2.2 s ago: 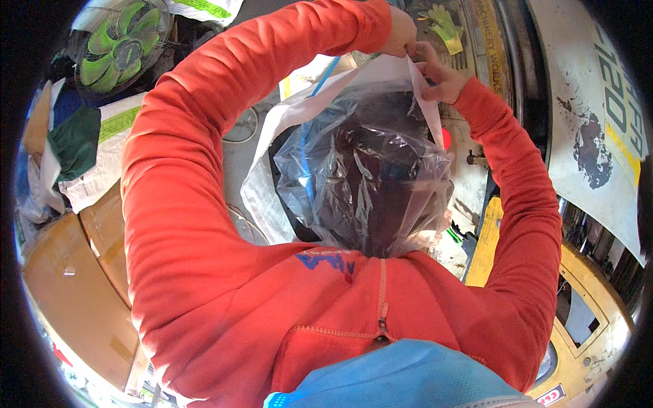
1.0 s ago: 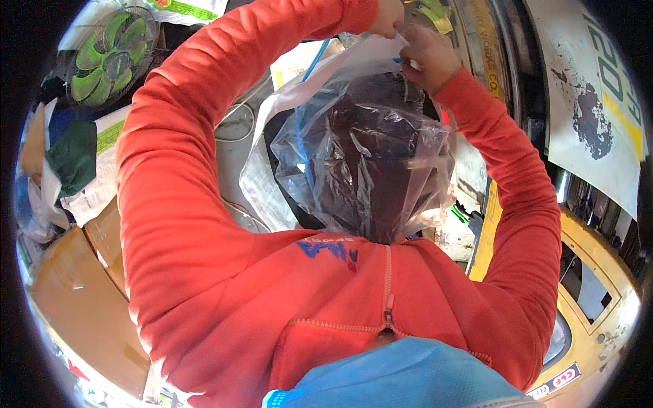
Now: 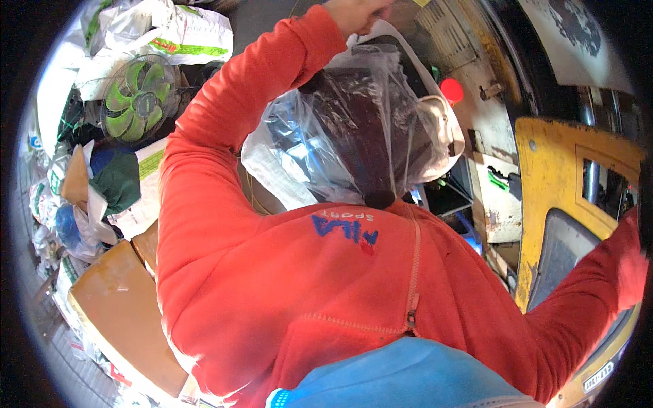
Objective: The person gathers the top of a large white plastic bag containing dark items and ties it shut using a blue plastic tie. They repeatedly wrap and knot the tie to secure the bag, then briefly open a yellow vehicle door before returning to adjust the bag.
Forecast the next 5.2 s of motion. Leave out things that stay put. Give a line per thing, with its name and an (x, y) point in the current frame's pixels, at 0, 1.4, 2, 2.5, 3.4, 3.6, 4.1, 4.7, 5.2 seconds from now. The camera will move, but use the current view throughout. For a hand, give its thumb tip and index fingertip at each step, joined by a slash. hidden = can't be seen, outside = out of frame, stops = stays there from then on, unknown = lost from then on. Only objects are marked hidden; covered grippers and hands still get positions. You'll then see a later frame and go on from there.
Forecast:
large white woven sack: (270, 168) (457, 105) (457, 105) (454, 146) (451, 142) (445, 142) (440, 160) (452, 151) (438, 167)
clear plastic bag of dark parts: (357, 128) (360, 149) (380, 156) (398, 153) (396, 146) (395, 145) (392, 154) (396, 158) (373, 149)
blue plastic string: hidden (375, 36) (386, 75) (413, 108) (404, 111) (401, 109) (397, 113) (412, 112) (405, 114)
left hand: (378, 1)/(376, 17) (372, 61)/(370, 68) (387, 94)/(388, 117) (406, 138)/(383, 145) (397, 142)/(379, 138) (395, 139)/(378, 135) (393, 138)/(371, 137) (406, 146)/(379, 140) (404, 166)/(377, 129)
right hand: (616, 141)/(608, 101) (358, 105)/(368, 71) (373, 101)/(382, 69) (428, 184)/(438, 170) (423, 175)/(429, 166) (417, 183)/(422, 170) (436, 172)/(440, 168) (444, 173)/(443, 163) (426, 185)/(424, 180)

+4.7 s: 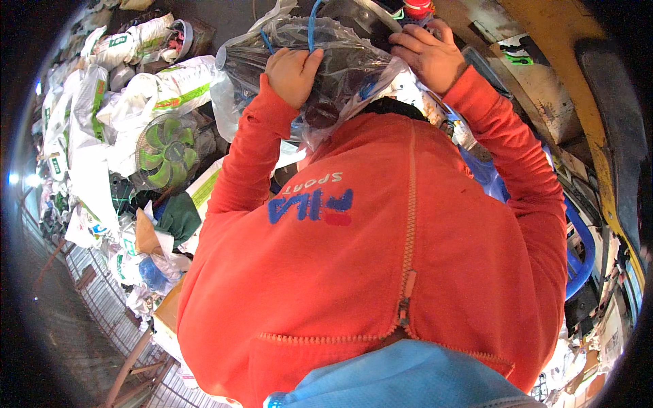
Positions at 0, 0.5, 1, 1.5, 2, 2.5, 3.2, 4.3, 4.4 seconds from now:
large white woven sack: (388, 31) (382, 53) (387, 44) (387, 36) (388, 49) (386, 54) (387, 31) (384, 69) (386, 69)
clear plastic bag of dark parts: (332, 71) (315, 78) (313, 80) (302, 81) (305, 84) (312, 85) (319, 72) (311, 57) (312, 56)
blue plastic string: (312, 26) (319, 32) (319, 32) (317, 34) (316, 38) (308, 33) (326, 23) (372, 45) (377, 46)
left hand: (327, 55)/(309, 67) (352, 74)/(312, 61) (354, 72)/(314, 62) (351, 71)/(313, 61) (348, 73)/(311, 66) (322, 45)/(307, 61) (336, 59)/(319, 72) (358, 70)/(338, 68) (356, 67)/(338, 63)
right hand: (406, 59)/(396, 49) (389, 80)/(388, 77) (397, 67)/(391, 63) (397, 84)/(395, 74) (376, 84)/(374, 77) (373, 95)/(368, 88) (380, 96)/(382, 87) (391, 47)/(384, 32) (394, 55)/(387, 36)

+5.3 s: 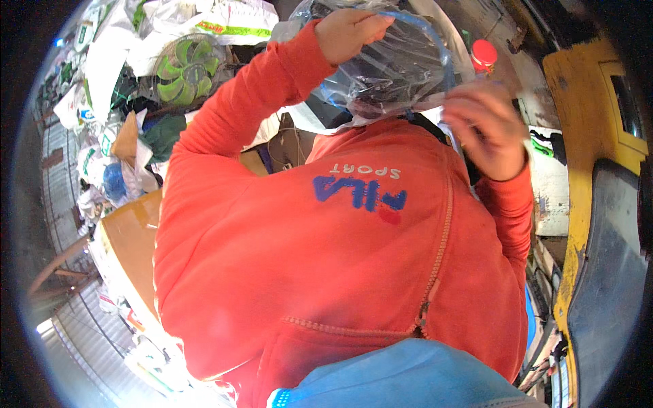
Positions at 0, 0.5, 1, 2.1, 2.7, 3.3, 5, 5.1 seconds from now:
large white woven sack: (449, 66) (307, 117) (307, 117) (309, 97) (281, 96) (291, 89) (331, 199) (341, 208)
clear plastic bag of dark parts: (393, 66) (394, 64) (348, 42) (364, 85) stops
blue plastic string: (434, 36) (438, 30) (412, 60) (313, 48) (310, 77) (299, 69) (291, 164) (301, 138)
left hand: (388, 20)/(374, 41) (386, 22)/(373, 43) (405, 69)/(392, 68) (308, 48)/(303, 46) (288, 56)/(296, 58) (283, 45)/(283, 53) unknown
right hand: (448, 121)/(447, 99) (383, 128)/(367, 118) (407, 105)/(394, 77) (443, 3)/outside (413, 26)/(404, 8) outside (225, 170)/(235, 170) (223, 133)/(231, 138)

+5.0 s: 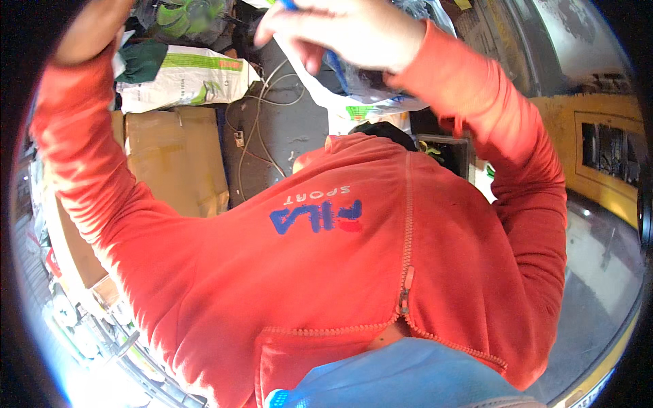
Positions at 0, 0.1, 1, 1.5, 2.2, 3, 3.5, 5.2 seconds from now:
large white woven sack: (352, 107) (358, 119) (356, 113) (357, 107) (364, 129) (373, 122) (373, 122) (305, 28)
blue plastic string: (332, 61) (341, 52) (174, 143) (235, 119) (378, 128) (286, 208) (555, 136) outside
right hand: (270, 36)/(267, 50) (294, 5)/(288, 18) (377, 67)/(359, 53) (379, 102)/(380, 95) (401, 159)/(389, 140) (604, 172)/(590, 166) unknown

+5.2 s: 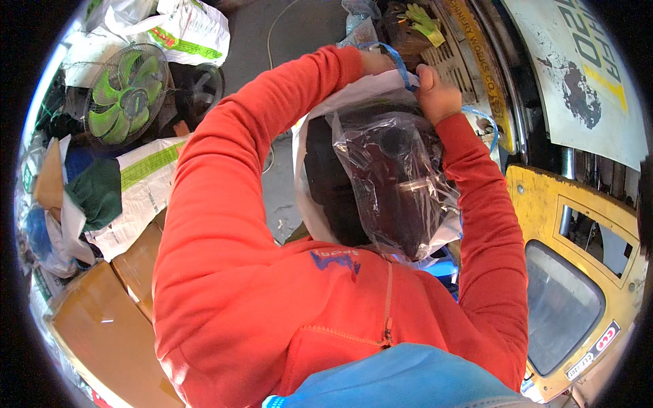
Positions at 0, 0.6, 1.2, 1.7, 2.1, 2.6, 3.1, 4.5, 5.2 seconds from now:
large white woven sack: (311, 163) (314, 174) (333, 175) (351, 180) (351, 180) (351, 180) (351, 180) (312, 184) (314, 190)
clear plastic bag of dark parts: (393, 182) (393, 182) (393, 182) (393, 182) (393, 182) (393, 182) (393, 182) (393, 182) (390, 168)
blue plastic string: (400, 66) (429, 95) (411, 83) (407, 35) (396, 56) (402, 48) (442, 141) (419, 114) (416, 95)
left hand: (392, 75)/(393, 76) (405, 43)/(406, 42) (397, 38)/(397, 37) outside (423, 26)/(410, 31) unknown
right hand: (420, 82)/(420, 69) (460, 123)/(468, 112) (467, 151)/(470, 146) (454, 82)/(456, 76) (418, 8)/(418, 22) outside/(416, 16) outside (432, 117)/(425, 106) (439, 115)/(447, 113)

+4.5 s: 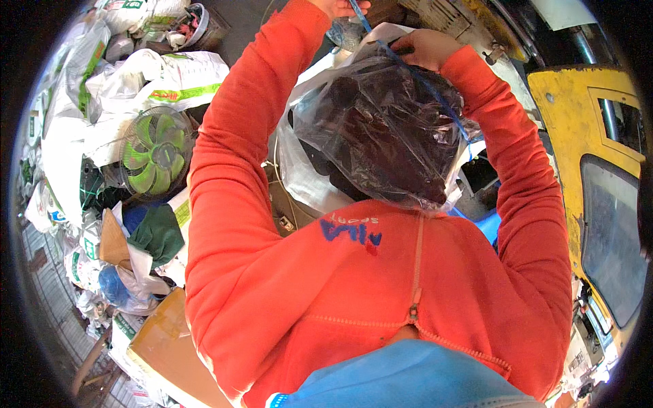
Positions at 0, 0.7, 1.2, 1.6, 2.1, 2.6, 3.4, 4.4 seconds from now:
large white woven sack: (301, 168) (303, 173) (307, 177) (307, 177) (313, 174) (313, 177) (311, 172) (333, 205)
clear plastic bag of dark parts: (377, 128) (384, 126) (384, 123) (389, 113) (388, 131) (382, 128) (372, 128) (375, 150)
blue plastic string: (398, 61) (384, 45) (419, 86) (418, 82) (423, 89) (434, 103) (411, 90) (419, 92)
left hand: outside outside outside outside outside outside outside/(393, 7) (364, 4)/(354, 45)
right hand: (403, 57)/(394, 51) (407, 52)/(417, 47) (334, 173)/(309, 137) (364, 194)/(336, 163) (468, 102)/(471, 92) (449, 94)/(443, 85) (435, 104)/(445, 100) (376, 145)/(374, 88)

